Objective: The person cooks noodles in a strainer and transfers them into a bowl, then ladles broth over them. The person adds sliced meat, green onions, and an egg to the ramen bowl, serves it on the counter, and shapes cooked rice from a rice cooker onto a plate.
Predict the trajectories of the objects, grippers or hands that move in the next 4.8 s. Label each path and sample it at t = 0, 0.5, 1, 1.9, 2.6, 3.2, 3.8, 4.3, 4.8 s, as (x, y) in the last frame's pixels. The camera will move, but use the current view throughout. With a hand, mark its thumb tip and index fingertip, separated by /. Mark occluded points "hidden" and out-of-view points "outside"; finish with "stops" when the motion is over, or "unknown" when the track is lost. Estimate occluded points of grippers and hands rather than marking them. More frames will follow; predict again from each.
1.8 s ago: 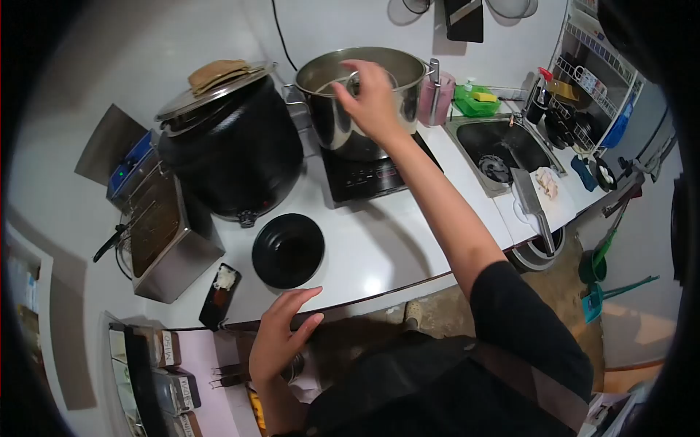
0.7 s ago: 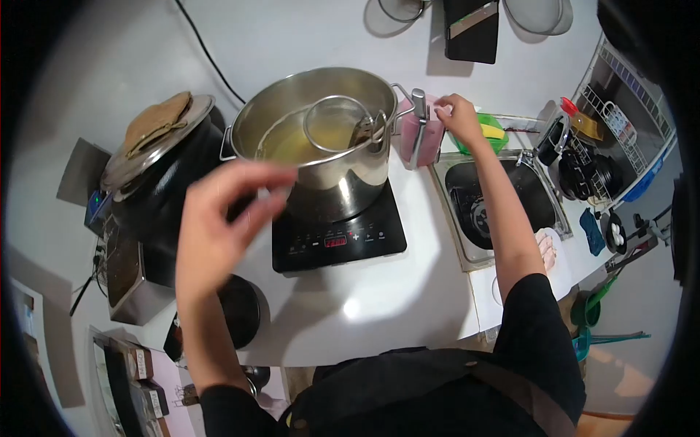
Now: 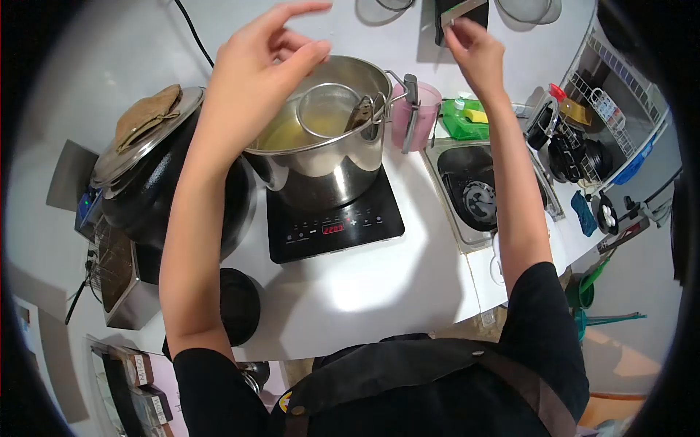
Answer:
wire noodle basket with wooden handle: (329, 111) (323, 112) (308, 112) (315, 90) (319, 81) (317, 77) (311, 83) (302, 95) (297, 106)
yellow noodles: hidden hidden (291, 127) (286, 99) (346, 75) (332, 76) (244, 155) (165, 211) (219, 183)
thin metal fork: (452, 26) (265, 63) (300, 104) (264, 62) (423, 20) hidden hidden hidden hidden
brown oven mitt: (148, 116) (148, 116) (148, 116) (148, 116) (148, 116) (148, 116) (148, 116) (154, 113) (123, 57)
left hand: (324, 48)/(327, 28) (289, 60)/(291, 80) (304, 84)/(299, 97) (264, 36)/(246, 62) (439, 37)/(432, 41) outside (263, 80)/(260, 24) (147, 115)/(147, 98) (87, 97)/(93, 77)
right hand: (446, 31)/(450, 25) (324, 97)/(335, 103) (320, 74)/(360, 89) (310, 213)/(352, 171) (310, 285)/(343, 265) (321, 257)/(362, 244) (250, 44)/(347, 45) (238, 329)/(275, 328) (225, 124)/(314, 117)

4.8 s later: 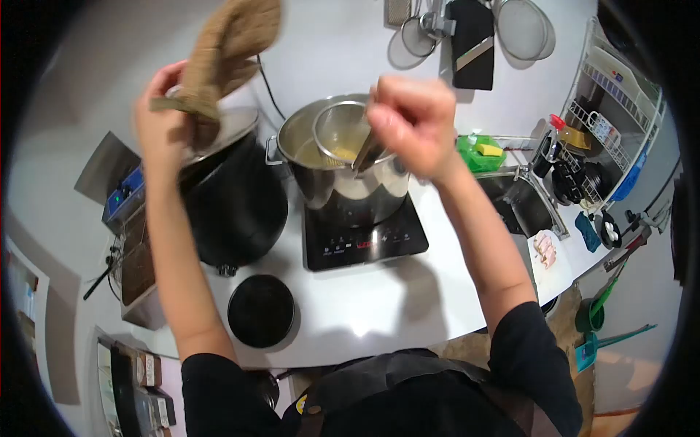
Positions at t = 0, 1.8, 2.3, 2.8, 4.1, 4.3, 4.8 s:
wire noodle basket with wooden handle: (348, 132) (329, 123) (338, 143) (354, 107) (383, 112) (396, 248) (354, 315)
yellow noodles: (345, 154) (337, 121) (338, 148) (343, 110) (357, 120) (347, 230) (342, 316)
brown oven mitt: (224, 57) hidden (331, 94) (351, 106) (357, 217) (395, 380) (391, 396)
black ramen bowl: (261, 310) (262, 311) (318, 314) (368, 310) stops
left hand: (191, 77)/(195, 63) (263, 36)/(279, 34) (278, 64)/(289, 62) (280, 39)/(286, 36) (354, 208)/(326, 177) (406, 397)/(394, 385) (401, 411)/(412, 394)
right hand: (364, 117)/(405, 126) (297, 295)/(314, 274) (348, 318)/(347, 299) (357, 265)/(360, 244) (493, 286)/(496, 275) (498, 294)/(499, 284) (478, 312)/(476, 303)

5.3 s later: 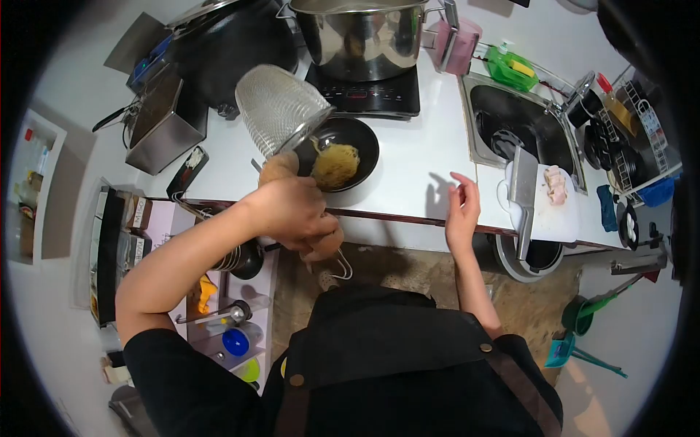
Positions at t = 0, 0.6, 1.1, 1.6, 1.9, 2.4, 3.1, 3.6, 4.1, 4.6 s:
wire noodle basket with wooden handle: (282, 109) (171, 185) (209, 249) stops
brown oven mitt: (306, 219) (142, 218) (181, 289) (149, 308) (113, 264) (209, 2) (353, 2) outside (226, 4) hidden
large steel pot lid: (202, 9) (225, 2) outside outside outside outside outside stops
hinged soup kettle lid: hidden hidden hidden hidden (207, 24) (207, 24) (207, 24) (207, 24) (232, 21) (179, 5)
left hand: (305, 242)/(319, 224) (118, 217)/(112, 212) (180, 277)/(170, 270) (134, 284)/(135, 279) (101, 244)/(105, 229) outside (348, 16)/outside outside (219, 0)/outside (156, 4)/(169, 1)
right hand: (452, 187)/(453, 175) (257, 17)/(253, 8) outside outside outside outside (463, 48)/(467, 54) (452, 64)/(450, 66) (391, 69)/(393, 71) (356, 69)/(361, 73)

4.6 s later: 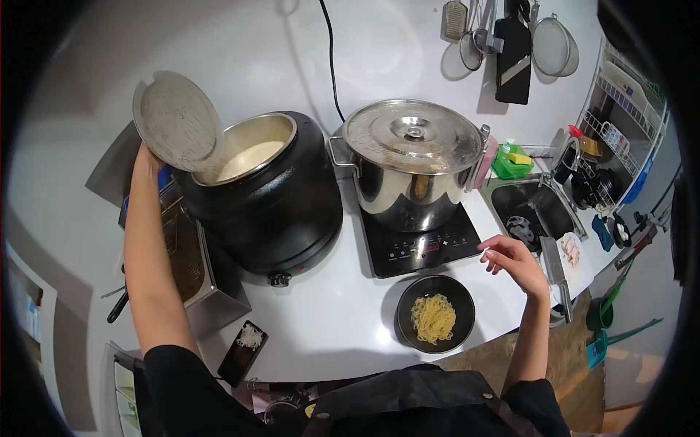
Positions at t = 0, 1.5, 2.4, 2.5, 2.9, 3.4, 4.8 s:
brown oven mitt: hidden (446, 146) (414, 136) stops
small mesh skimmer with steel handle: (471, 50) (462, 40) (484, 268) (484, 355) outside outside outside
left hand: (159, 114)/(174, 113) (449, 118)/(438, 112) (488, 260)/(484, 236) (462, 336)/(465, 320) outside outside outside
right hand: (488, 253)/(483, 251) (468, 56)/(464, 51) (508, 254)/(494, 228) (510, 329)/(486, 305) outside outside (427, 436)/outside

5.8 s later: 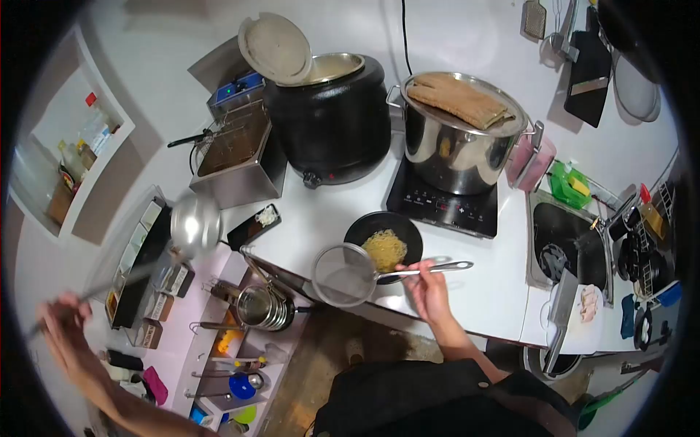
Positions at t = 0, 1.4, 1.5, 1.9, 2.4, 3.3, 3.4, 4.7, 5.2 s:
small mesh skimmer with steel handle: (345, 275) (378, 236) (376, 236) (366, 230) (363, 222) hidden hidden (380, 244) (376, 245)
large steel ladle: (195, 226) (314, 78) (315, 79) (326, 76) (326, 70) hidden hidden (365, 242) (358, 243)
left hand: (50, 315)/(61, 297) (308, 2)/(307, 7) outside/(303, 4) outside/(287, 2) outside unknown
right hand: (425, 263)/(418, 267) (454, 256)/(443, 258) (453, 255)/(442, 257) (442, 242)/(432, 246) (441, 230)/(429, 235) unknown

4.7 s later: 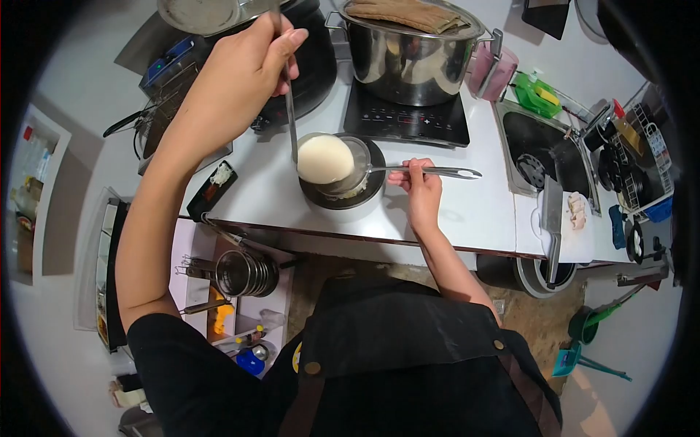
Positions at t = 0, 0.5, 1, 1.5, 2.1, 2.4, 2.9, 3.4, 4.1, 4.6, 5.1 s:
small mesh skimmer with steel handle: (345, 166) (341, 168) (342, 177) (349, 173) (358, 169) (511, 116) (521, 133) hidden hidden hidden hidden
large steel ladle: (325, 160) (317, 162) (335, 177) (544, 189) (341, 133) (282, 124) (225, 320) (268, 380) (234, 356) stops
left hand: (301, 33)/(291, 50) (398, 41)/(376, 33) (491, 144)/(483, 134) (488, 184)/(490, 178) outside unknown
right hand: (417, 158)/(406, 166) (414, 163)/(404, 170) (417, 165)/(404, 169) (426, 169)/(411, 168) (443, 170)/(431, 175) (561, 164)/(550, 160) (513, 139)/(515, 137) (509, 127)/(518, 126) (201, 239)/(187, 225) (231, 267)/(217, 255) (315, 234)/(304, 219)

